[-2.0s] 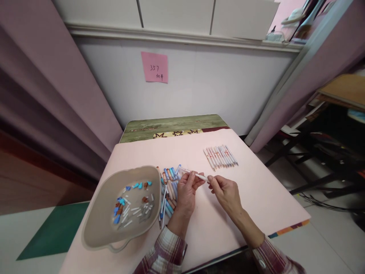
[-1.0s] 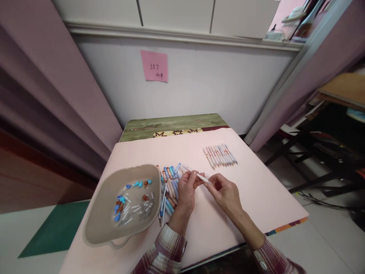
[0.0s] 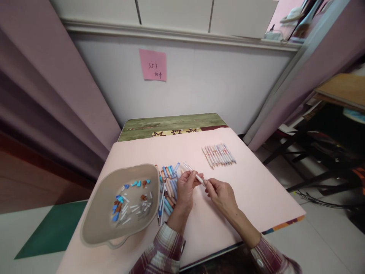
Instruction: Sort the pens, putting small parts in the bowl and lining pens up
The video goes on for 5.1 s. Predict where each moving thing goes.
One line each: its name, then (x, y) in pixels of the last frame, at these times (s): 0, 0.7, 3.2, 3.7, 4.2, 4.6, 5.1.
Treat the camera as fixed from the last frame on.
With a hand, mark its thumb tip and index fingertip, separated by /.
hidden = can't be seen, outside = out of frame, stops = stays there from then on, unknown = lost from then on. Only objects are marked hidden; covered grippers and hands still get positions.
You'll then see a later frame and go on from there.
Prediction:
white patterned pen: (197, 176) (195, 176) (206, 158) stops
right hand: (205, 182)/(206, 188) (204, 186)/(206, 187) (215, 178)/(217, 182) (214, 179)/(216, 184) (213, 178)/(216, 184) (193, 182)/(193, 184) (187, 186)/(190, 184)

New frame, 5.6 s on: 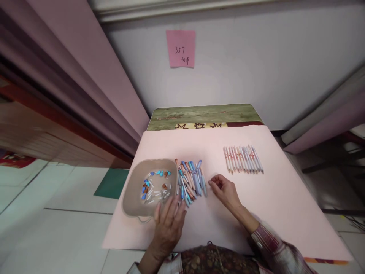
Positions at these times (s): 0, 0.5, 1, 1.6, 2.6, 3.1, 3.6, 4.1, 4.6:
beige plastic bowl of small parts: (150, 188) (147, 174) stops
peach pen upper barrel: hidden hidden hidden (189, 167) (209, 173) (209, 182) (213, 179) stops
left hand: (182, 213)/(186, 204) (168, 190)/(172, 181) (172, 209)/(169, 198) (175, 207)/(175, 194) (176, 210)/(177, 198) (148, 177)/(149, 177) (152, 172)/(153, 174) (201, 177)/(203, 176) (207, 179)/(212, 173)
right hand: (210, 182)/(212, 185) (212, 183)/(213, 186) (203, 176)/(203, 178) (191, 171)/(188, 165) (211, 171)/(212, 169) (212, 181)/(210, 178) (214, 182)/(212, 181) stops

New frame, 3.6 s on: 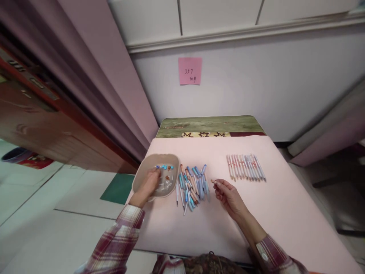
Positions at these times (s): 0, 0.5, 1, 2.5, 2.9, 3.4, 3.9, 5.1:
peach pen upper barrel: (216, 182) (217, 180) (217, 181) (175, 177) (175, 180) (185, 181) (190, 182) (201, 191)
small brown pen end piece: hidden (205, 177) (211, 178) (178, 185) (182, 187) (186, 190) (192, 190) hidden
white pen refill: hidden hidden hidden hidden (188, 190) (201, 176) (219, 178) (216, 182)
left hand: (160, 174)/(161, 176) (205, 177)/(207, 176) (210, 179)/(215, 174) (175, 175)/(175, 172) (175, 176)/(176, 174) (184, 179)/(186, 176) (192, 178)/(191, 177) (205, 192)/(207, 191)
right hand: (217, 183)/(215, 183) (217, 181)/(216, 180) (217, 182)/(216, 181) (191, 200)/(185, 196) (190, 199)/(190, 193) (205, 186)/(204, 182) (211, 188)/(212, 188) (216, 182)/(211, 184)

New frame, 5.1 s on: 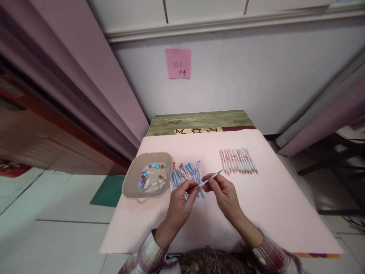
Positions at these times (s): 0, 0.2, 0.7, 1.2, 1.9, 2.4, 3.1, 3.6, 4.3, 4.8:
peach pen upper barrel: (195, 189) (198, 189) (199, 191) (193, 187) (189, 187) (199, 191) (203, 190) (203, 191) (203, 191) (196, 191)
white pen refill: (210, 179) (208, 180) (210, 181) (205, 186) (205, 186) (203, 183) (203, 183) (203, 183) (203, 183) hidden
small white plastic pen insert: hidden hidden hidden hidden hidden hidden hidden hidden (162, 180) (183, 175)
left hand: (199, 190)/(201, 189) (202, 191)/(203, 191) (201, 192)/(203, 190) (194, 188)/(191, 186) (184, 186)/(185, 182) (195, 190)/(197, 191) (146, 181)/(146, 182) unknown
right hand: (209, 179)/(204, 181) (205, 184)/(202, 189) (212, 181)/(210, 176) (207, 187)/(208, 188) (207, 181)/(207, 179) (198, 194)/(195, 189) (204, 189)/(202, 187) (204, 190)/(201, 185) (203, 191)/(201, 188) (197, 193)/(195, 191)

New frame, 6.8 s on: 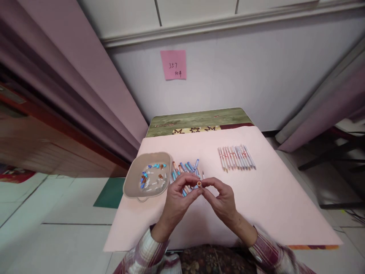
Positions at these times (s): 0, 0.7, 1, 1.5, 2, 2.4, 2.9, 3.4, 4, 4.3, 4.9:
peach pen upper barrel: (199, 185) (170, 181) (179, 183) (187, 186) (189, 188) (189, 189) (184, 192) (169, 185) (182, 194) (176, 193) (183, 197)
small brown pen end piece: hidden (172, 189) (183, 188) (190, 188) (192, 192) (187, 196) (181, 202) (171, 194) (183, 202) (177, 201) (182, 205)
white pen refill: hidden (205, 184) (205, 183) (207, 163) (197, 175) (197, 177) (188, 179) (167, 170) (181, 180) (175, 180) (185, 183)
peach pen lower barrel: hidden (201, 174) (201, 174) (201, 174) (201, 174) (201, 174) (201, 174) (201, 174) (202, 174) (206, 171) (210, 164)
left hand: (201, 189)/(199, 184) (169, 179)/(172, 174) (179, 184)/(178, 181) (188, 189)/(186, 186) (190, 191)/(189, 189) (191, 192)/(191, 190) (186, 185)/(189, 187) (171, 177)/(170, 178) (183, 182)/(183, 184) (177, 181)/(178, 183) (186, 184)/(186, 189)
right hand: (200, 190)/(199, 185) (207, 184)/(208, 186) (207, 183)/(210, 184) (205, 165)/(208, 169) (195, 176)/(199, 180) (195, 179)/(199, 182) (187, 181)/(189, 185) (207, 180)/(209, 185) (203, 173)/(205, 181) (210, 170)/(209, 174) (209, 165)/(207, 161)

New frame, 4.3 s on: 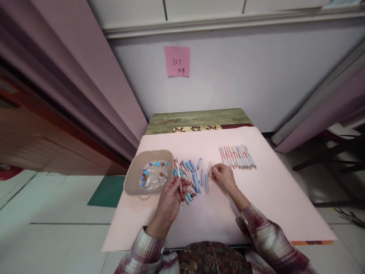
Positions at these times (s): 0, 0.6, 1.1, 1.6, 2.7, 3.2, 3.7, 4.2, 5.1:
peach pen upper barrel: (181, 191) (188, 195) (197, 196) (199, 197) (200, 194) (202, 191) (203, 196) (205, 201) (206, 189)
small brown pen end piece: (182, 199) (187, 203) hidden hidden (198, 204) (200, 205) (201, 207) (204, 211) hidden
white pen refill: (180, 177) (189, 181) (204, 183) (203, 184) hidden hidden hidden hidden hidden
peach pen lower barrel: (209, 169) (216, 162) (219, 158) (210, 167) (205, 172) (208, 173) (208, 177) (208, 180) (194, 178)
left hand: (182, 178)/(182, 181) (191, 182)/(190, 186) (203, 190)/(201, 194) (203, 189)/(202, 193) (205, 192)/(206, 189) (208, 193)/(206, 190) (210, 196)/(208, 194) (210, 197)/(210, 197) (198, 180)/(196, 180)
right hand: (212, 168)/(211, 172) (214, 163)/(211, 159) (218, 159)/(212, 160) (209, 168)/(204, 171) (204, 177)/(200, 178) (205, 181)/(204, 177) (208, 177)/(208, 179) (209, 179)/(202, 177) (203, 192)/(206, 192)

